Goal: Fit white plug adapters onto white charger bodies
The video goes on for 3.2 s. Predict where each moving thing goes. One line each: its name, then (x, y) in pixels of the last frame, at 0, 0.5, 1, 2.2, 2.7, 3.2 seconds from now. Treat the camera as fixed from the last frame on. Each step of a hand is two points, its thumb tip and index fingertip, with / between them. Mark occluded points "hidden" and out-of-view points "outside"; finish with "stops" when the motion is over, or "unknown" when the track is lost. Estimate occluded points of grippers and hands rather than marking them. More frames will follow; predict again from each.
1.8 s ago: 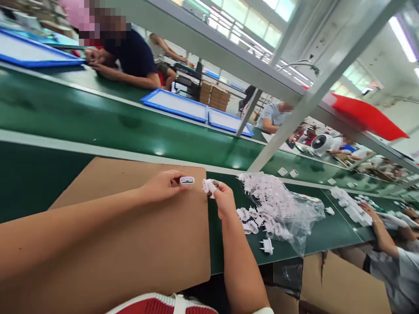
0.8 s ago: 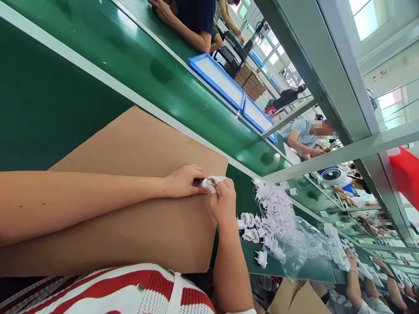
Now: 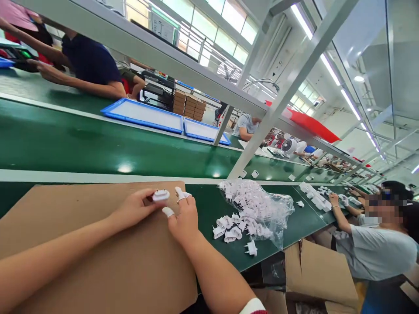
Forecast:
white charger body: (160, 197) (58, 183) outside stops
white two-pin plug adapter: (161, 193) (136, 174) (109, 154) stops
pile of white plug adapters in a clear bag: (255, 208) (255, 208) (255, 208) (254, 199) (249, 198) hidden
right hand: (166, 211)/(173, 192) (207, 199)/(218, 193) (213, 200)/(221, 196) (244, 200)/(248, 194) (240, 197)/(246, 195) unknown

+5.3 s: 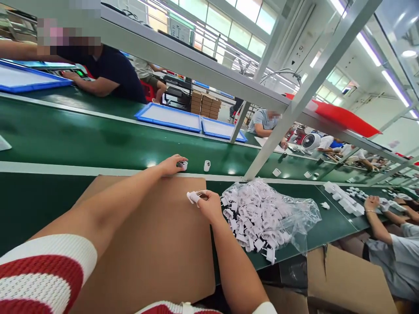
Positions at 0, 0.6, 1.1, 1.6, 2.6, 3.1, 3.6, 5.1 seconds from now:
white charger body: hidden (162, 209) (148, 210) (146, 210) (162, 210) (173, 203) (187, 194) (149, 203)
white two-pin plug adapter: (194, 197) (164, 203) (142, 208) (131, 208) (160, 205) (171, 195) (186, 183) (159, 195)
right hand: (188, 194)/(191, 197) (185, 199)/(185, 195) (187, 208)/(173, 205) (187, 207)/(176, 208) (188, 208)/(188, 196) (224, 210)/(224, 201) (199, 203)/(196, 186) (187, 202)/(196, 189)

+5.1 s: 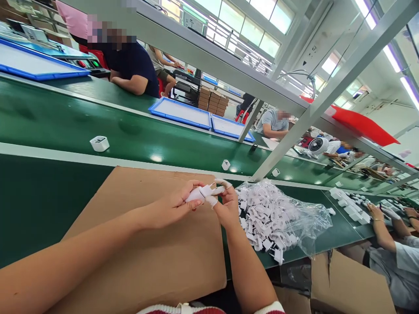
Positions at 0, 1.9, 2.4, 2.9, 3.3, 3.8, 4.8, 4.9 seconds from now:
white charger body: (195, 197) (118, 138) stops
white two-pin plug adapter: (206, 191) (116, 131) stops
white charger body: (100, 144) hidden (169, 151) (188, 172) (185, 199) (175, 208) (170, 213) (172, 216)
white two-pin plug adapter: hidden (209, 179) (189, 175) (226, 197) (212, 207) (166, 207) (169, 211) (162, 217)
white charger body: (226, 165) (226, 165) (226, 165) (181, 163) (172, 180) stops
right hand: (205, 198)/(213, 186) (224, 196)/(223, 186) (205, 193)/(207, 190) (211, 188)/(209, 190) (202, 194)/(204, 191) (198, 205)/(187, 201) (195, 206)/(191, 198) (206, 204)/(205, 193)

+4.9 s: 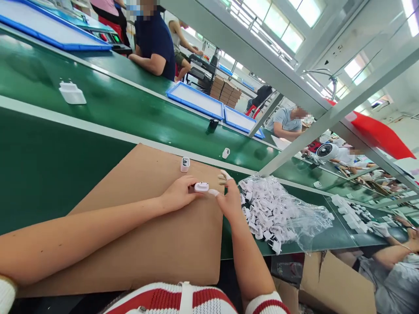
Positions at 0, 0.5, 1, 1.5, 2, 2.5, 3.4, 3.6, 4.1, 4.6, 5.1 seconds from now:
white charger body: (202, 188) (175, 134) (89, 106) stops
white two-pin plug adapter: (202, 185) (175, 131) (85, 98) stops
white charger body: (185, 164) (185, 164) (186, 165) (198, 185) (192, 184) (189, 185) (184, 135) (176, 134) stops
white two-pin plug adapter: hidden (239, 195) (214, 179) (212, 189) (192, 180) (191, 183) (185, 130) (177, 129) stops
white charger body: (226, 154) (226, 154) (226, 154) (226, 154) (226, 154) (226, 154) (170, 130) (162, 127) (198, 180) (193, 179) (183, 179)
white two-pin plug adapter: hidden hidden hidden hidden hidden hidden (244, 201) (233, 190) (214, 177) (198, 173) (188, 178)
left hand: (204, 192)/(200, 190) (178, 140)/(176, 136) (180, 172)/(191, 161) (201, 191)/(197, 186) (200, 190)/(195, 189) (200, 190)/(192, 190) (184, 136)/(174, 124) (172, 123)/(161, 129) (200, 186)/(200, 184) (203, 193)/(200, 189) (202, 192)/(197, 192)
right hand: (215, 189)/(215, 179) (238, 199)/(238, 192) (209, 181)/(210, 178) (208, 190)/(208, 184) (204, 187)/(195, 180) (204, 186)/(196, 183) (241, 200)/(242, 197) (221, 190)/(224, 185) (211, 180)/(215, 175) (206, 185)/(210, 179) (207, 190)/(199, 187)

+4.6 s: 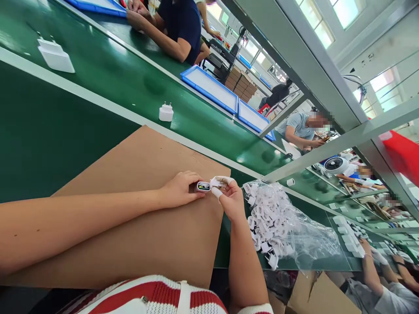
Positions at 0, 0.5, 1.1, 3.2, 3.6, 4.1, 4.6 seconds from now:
white charger body: (204, 186) (191, 184) (192, 186) hidden (203, 130) stops
white two-pin plug adapter: (215, 185) (197, 184) (198, 184) hidden (200, 122) stops
white two-pin plug adapter: hidden hidden hidden (205, 178) (211, 178) (215, 180) (215, 182)
right hand: (211, 186)/(216, 179) (210, 190)/(202, 185) (211, 188)/(204, 188) (200, 179)/(201, 180) (205, 178)/(206, 178) (209, 177)/(212, 174) (207, 178)/(211, 175)

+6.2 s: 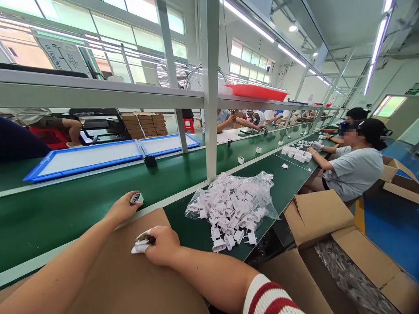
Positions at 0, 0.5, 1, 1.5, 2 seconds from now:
white charger body: (137, 199) (123, 248) (133, 252) (142, 252) (141, 253)
white two-pin plug adapter: (140, 245) (158, 224) (146, 236) (138, 249) (139, 252)
left hand: (142, 199)/(138, 194) (143, 244)/(122, 247) (134, 264)/(134, 247) (135, 262)/(143, 255) (137, 262)/(142, 261)
right hand: (132, 253)/(133, 243) (151, 224)/(154, 220) (139, 237)/(145, 231) (143, 247)/(132, 246) (147, 250)/(134, 252)

